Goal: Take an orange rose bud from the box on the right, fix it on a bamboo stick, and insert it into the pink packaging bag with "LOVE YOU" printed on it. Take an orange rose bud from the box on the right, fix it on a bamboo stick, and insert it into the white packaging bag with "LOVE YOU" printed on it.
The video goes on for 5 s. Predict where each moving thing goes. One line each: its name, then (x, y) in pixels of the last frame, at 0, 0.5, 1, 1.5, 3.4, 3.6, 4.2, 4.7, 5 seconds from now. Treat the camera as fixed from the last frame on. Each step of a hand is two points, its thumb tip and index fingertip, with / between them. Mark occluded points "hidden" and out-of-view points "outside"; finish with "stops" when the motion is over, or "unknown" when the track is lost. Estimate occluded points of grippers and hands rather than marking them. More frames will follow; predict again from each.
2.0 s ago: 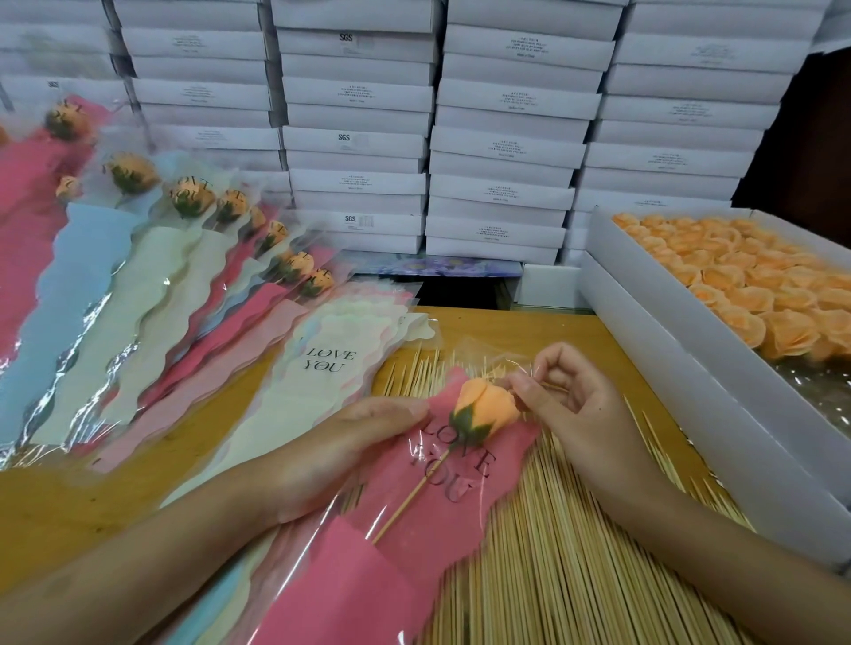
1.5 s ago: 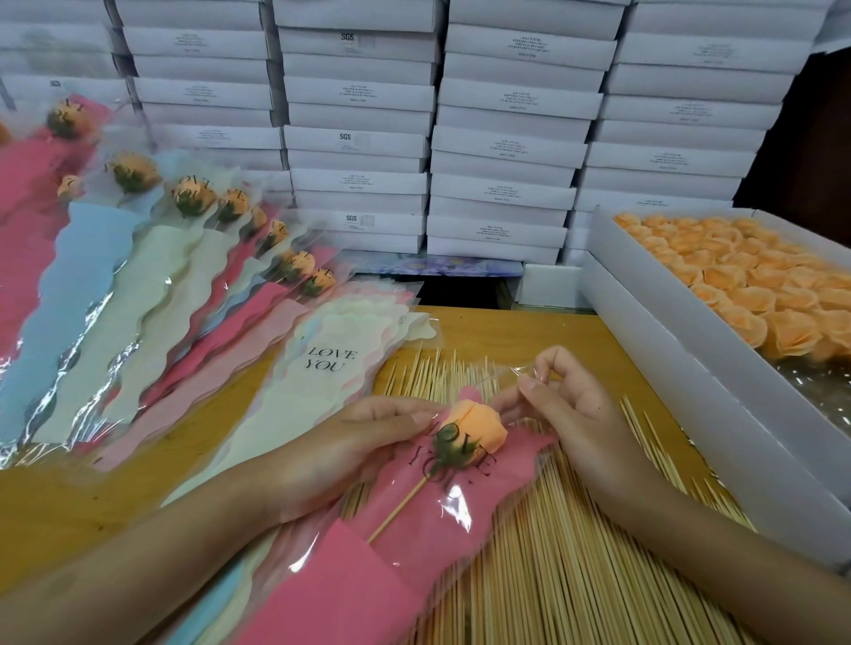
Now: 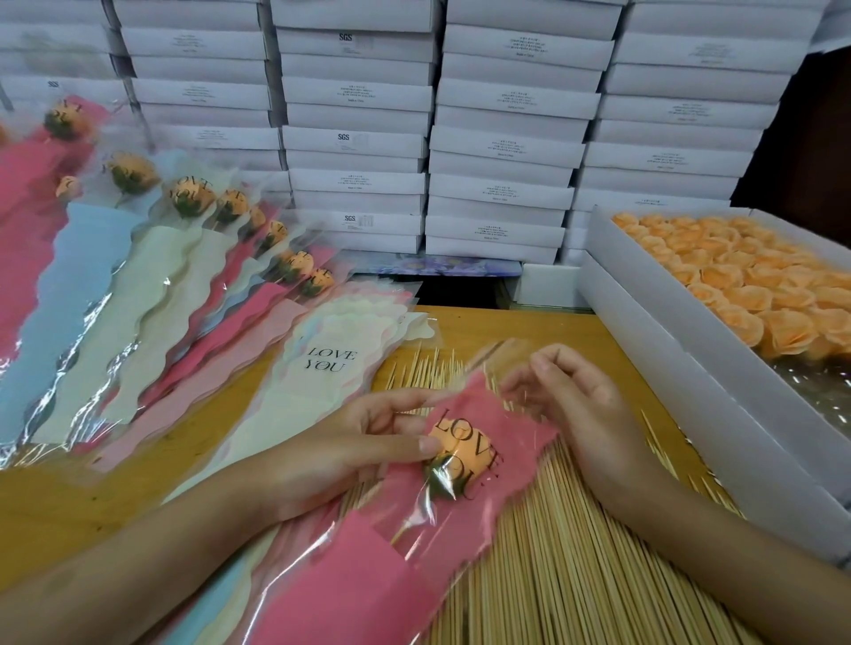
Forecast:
pink LOVE YOU packaging bag: (366, 565) (378, 532) hidden hidden hidden (45, 241) stops
orange rose on a bamboo stick: (456, 459) (489, 421) hidden hidden hidden (44, 209) stops
left hand: (439, 448)/(467, 397) (422, 460)/(454, 384) unknown
right hand: (534, 362)/(511, 381) (553, 348)/(541, 362) unknown

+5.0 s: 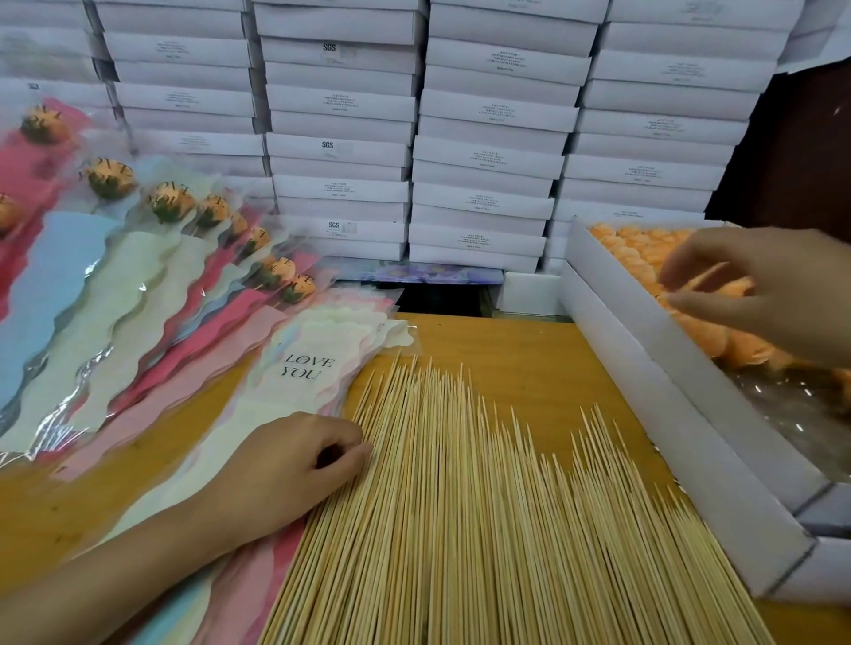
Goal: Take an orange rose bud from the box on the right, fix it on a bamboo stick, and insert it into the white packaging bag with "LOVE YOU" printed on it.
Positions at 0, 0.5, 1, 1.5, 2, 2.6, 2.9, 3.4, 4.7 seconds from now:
orange rose bud: hidden hidden hidden hidden hidden (451, 393) (433, 422) (413, 443) (358, 385)

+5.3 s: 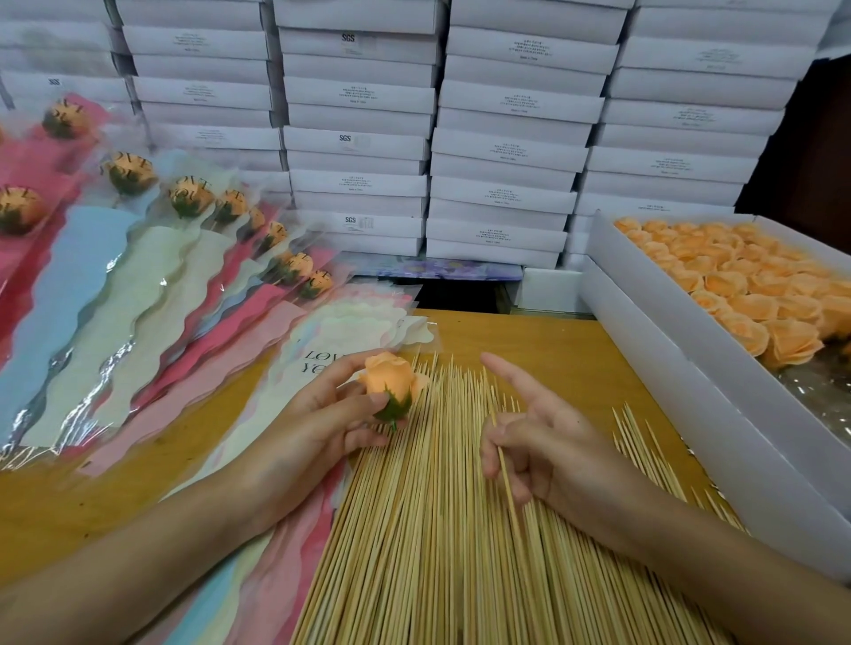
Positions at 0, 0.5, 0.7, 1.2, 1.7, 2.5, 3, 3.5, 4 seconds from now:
orange rose bud: (391, 384) (388, 383) (392, 386) (394, 389) (398, 396) (334, 314) (411, 226) (474, 225) (470, 229)
bamboo stick: (516, 512) (547, 533) (550, 536) (538, 537) (538, 536) (506, 478) (510, 392) (532, 384) (531, 385)
white LOVE YOU packaging bag: (253, 426) (253, 426) (253, 426) (253, 426) (253, 426) (253, 426) (253, 426) (242, 470) (244, 466)
left hand: (389, 399)/(402, 358) (388, 392)/(402, 359) (393, 400)/(403, 363) (398, 404)/(402, 370) (399, 421)/(404, 378) (334, 323)/(333, 304) (284, 364)/(291, 331) (316, 396)/(297, 342) (286, 358)/(288, 338)
right hand: (479, 434)/(476, 345) (462, 453)/(425, 403) (461, 458)/(420, 415) (450, 461)/(414, 427) (453, 461)/(418, 435) (466, 442)/(427, 448) (505, 387)/(473, 387) (523, 373)/(498, 370) (522, 376)/(496, 371)

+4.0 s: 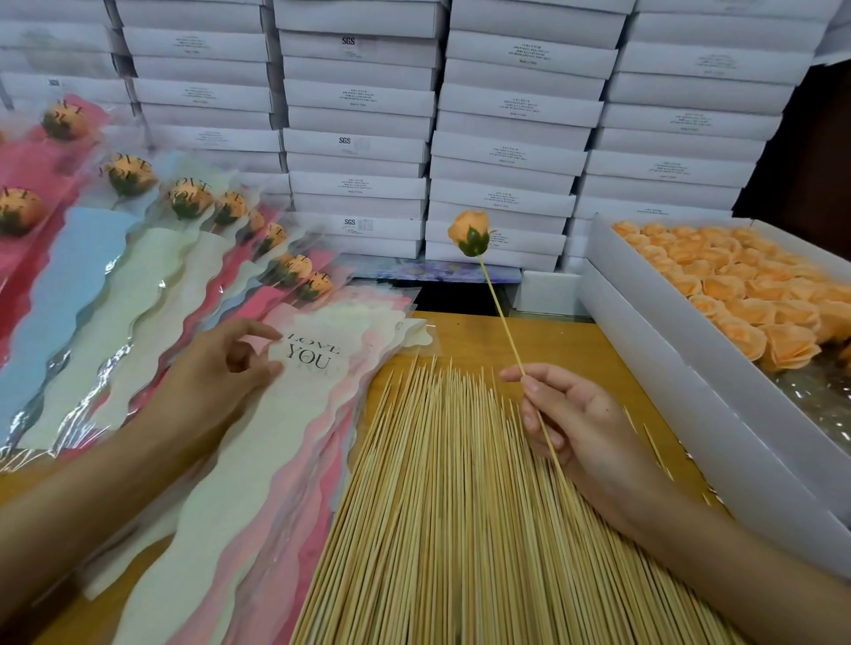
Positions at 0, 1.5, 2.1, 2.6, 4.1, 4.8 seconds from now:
orange rose bud: (469, 233) (513, 232) (576, 242) (758, 263) (630, 258) (627, 281)
bamboo stick: (529, 388) (547, 389) (546, 395) (580, 352) (488, 406) (482, 420)
white LOVE YOU packaging bag: (242, 472) (349, 555) (299, 617) (297, 638) (336, 605) (327, 609)
left hand: (284, 361)/(286, 341) (406, 415)/(409, 407) (396, 417)/(399, 407) (401, 422)/(396, 424) (419, 489)/(430, 478) (419, 488)/(427, 477)
right hand: (520, 380)/(495, 375) (536, 367)/(513, 365) (537, 370)/(529, 344) (559, 354)/(555, 351) (500, 383)/(493, 350) (571, 335)/(593, 284)

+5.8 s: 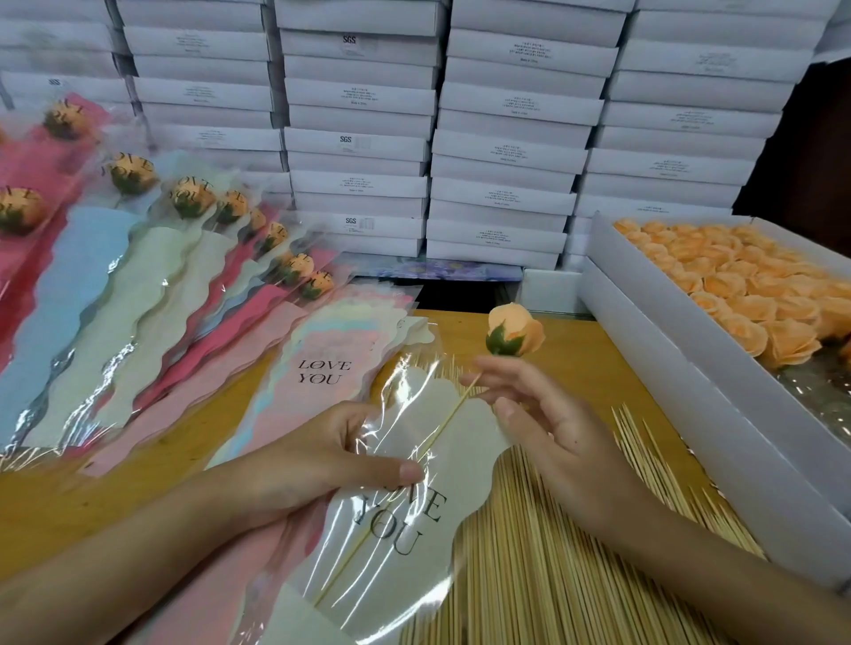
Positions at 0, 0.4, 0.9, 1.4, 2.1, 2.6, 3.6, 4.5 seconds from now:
orange rose bud: (513, 331) (522, 339) (516, 363) (495, 382) (469, 411) (469, 410) (462, 427) (447, 451)
bamboo stick: (406, 475) (404, 476) (393, 499) (373, 519) (351, 544) stops
white LOVE YOU packaging bag: (332, 592) (327, 585) (323, 590) (320, 587) (321, 585) (336, 568) (340, 557) (340, 556)
left hand: (422, 473)/(416, 457) (422, 463)/(414, 468) (425, 472)/(413, 480) (427, 471)/(415, 475) (424, 461)/(435, 441) (425, 437)/(438, 433) (426, 447)/(448, 429) (427, 449)/(459, 430)
right hand: (494, 398)/(468, 368) (539, 363)/(544, 343) (525, 371)/(517, 342) (508, 386)/(498, 362) (484, 413)/(487, 395) (505, 391)/(508, 395) (491, 409)/(511, 412) (492, 403)/(506, 421)

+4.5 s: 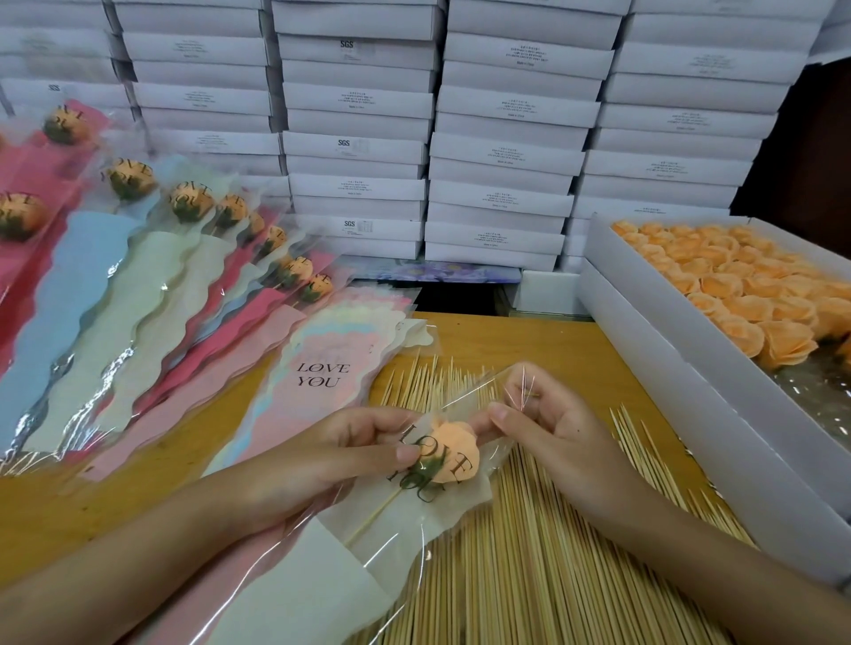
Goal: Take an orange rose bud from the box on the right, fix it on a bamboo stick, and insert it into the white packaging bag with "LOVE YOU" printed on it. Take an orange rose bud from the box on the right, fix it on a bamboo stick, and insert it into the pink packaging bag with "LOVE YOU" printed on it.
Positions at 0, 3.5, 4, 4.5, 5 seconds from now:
orange rose bud: (445, 453) hidden hidden outside hidden

